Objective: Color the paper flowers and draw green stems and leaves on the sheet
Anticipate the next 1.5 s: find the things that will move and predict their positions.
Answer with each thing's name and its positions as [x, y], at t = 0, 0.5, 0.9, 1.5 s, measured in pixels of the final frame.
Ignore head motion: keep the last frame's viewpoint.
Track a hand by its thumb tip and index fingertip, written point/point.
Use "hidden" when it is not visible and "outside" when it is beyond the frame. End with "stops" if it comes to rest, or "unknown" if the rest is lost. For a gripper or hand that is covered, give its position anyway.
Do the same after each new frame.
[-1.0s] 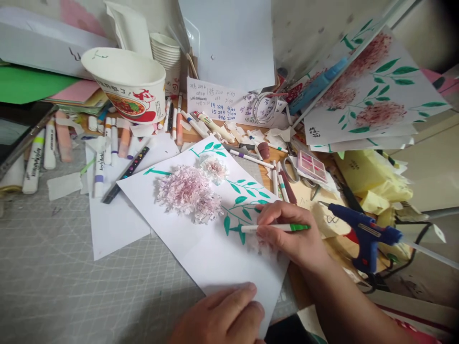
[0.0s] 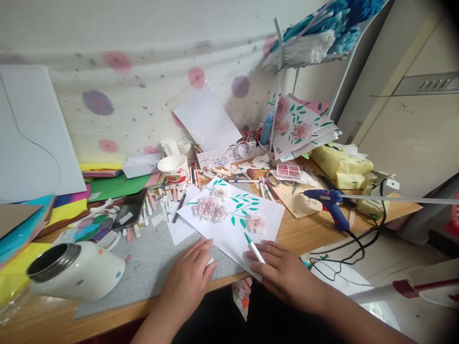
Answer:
green and white marker pen: [257, 253] [279, 239] [289, 211] [258, 209]
small white marker cap: [210, 261] [217, 262] [223, 263] [222, 252]
left hand: [212, 260]/[215, 251] [217, 263]/[218, 260] [224, 264]/[223, 265] [224, 250]/[222, 257]
right hand: [259, 279]/[249, 270] [277, 271]/[265, 249] [287, 214]/[274, 204] [252, 209]/[251, 211]

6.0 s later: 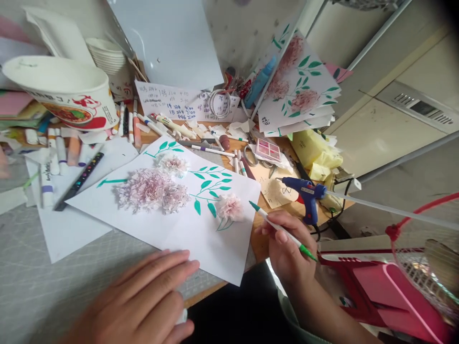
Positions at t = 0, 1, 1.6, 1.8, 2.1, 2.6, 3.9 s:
green and white marker pen: [283, 231] [274, 210] [269, 199] [267, 198] [270, 189] [251, 236] [268, 223]
white sheet with paper flowers and green leaves: [178, 205] [184, 210] [172, 206] [171, 203] [172, 204] [154, 230] [157, 231]
small white marker cap: [182, 316] [231, 314] hidden hidden hidden hidden hidden
left hand: [185, 304]/[189, 308] [233, 315]/[227, 311] [230, 313]/[231, 296] [230, 308]/[223, 302] [229, 305]/[218, 312] [222, 336]/[212, 321] [224, 305]/[220, 296]
right hand: [278, 229]/[274, 219] [263, 205]/[255, 201] [256, 196]/[258, 201] [257, 193]/[260, 198] [260, 184]/[260, 190] [239, 234]/[241, 239] [252, 219]/[250, 221]

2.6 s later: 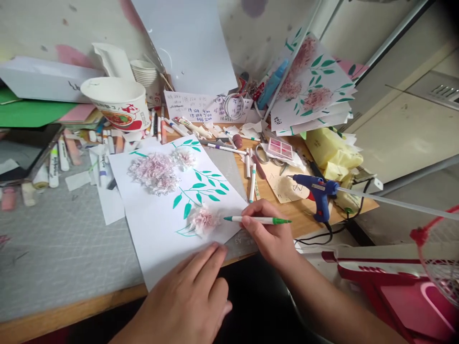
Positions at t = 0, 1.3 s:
green and white marker pen: [257, 220] [273, 210]
left hand: [228, 298]/[220, 289] [231, 280]/[227, 272]
right hand: [246, 217]/[247, 222] [258, 206]/[256, 207]

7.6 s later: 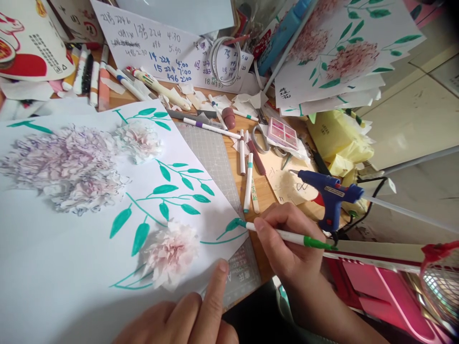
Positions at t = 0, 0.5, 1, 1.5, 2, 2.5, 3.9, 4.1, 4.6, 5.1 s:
green and white marker pen: [285, 235] [290, 231] [295, 232] [268, 254] [268, 260] [279, 258] [279, 259] [282, 257] [278, 260] [286, 258]
right hand: [260, 219]/[268, 235] [263, 216]/[269, 231] [269, 220]/[276, 235] [240, 245]/[248, 256] [240, 251]/[249, 263] [253, 246]/[263, 263] [251, 250]/[260, 266] [253, 246]/[260, 263] [251, 250]/[259, 267] [257, 243]/[264, 261]

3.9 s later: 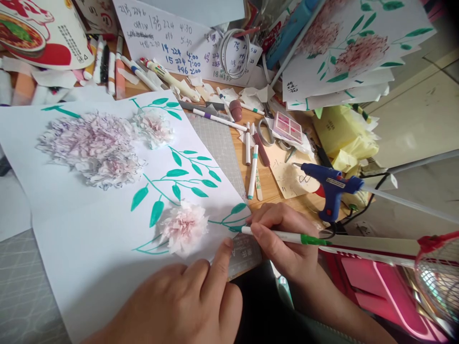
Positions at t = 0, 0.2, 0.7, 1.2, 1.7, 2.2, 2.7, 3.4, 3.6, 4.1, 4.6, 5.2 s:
green and white marker pen: [280, 235] [282, 234] [278, 236] [286, 235] [277, 237] [291, 235] [290, 236] [288, 235] [286, 238] [293, 235] [295, 232] [297, 230]
left hand: [213, 287]/[216, 301] [214, 285]/[216, 298] [213, 286]/[215, 306] [215, 284]/[216, 304] [214, 284]/[216, 302] [214, 287]/[216, 299] [238, 299]/[224, 288] [214, 285]/[218, 300] [214, 285]/[218, 300] [211, 288]/[214, 306] [212, 285]/[215, 303] [210, 286]/[213, 306]
right hand: [254, 228]/[262, 241] [256, 225]/[262, 239] [254, 228]/[261, 241] [260, 222]/[265, 237] [251, 228]/[258, 241] [262, 225]/[268, 241] [263, 225]/[268, 240] [262, 225]/[268, 240] [262, 226]/[268, 242] [267, 222]/[271, 239] [269, 219]/[275, 234] [274, 216]/[280, 235]

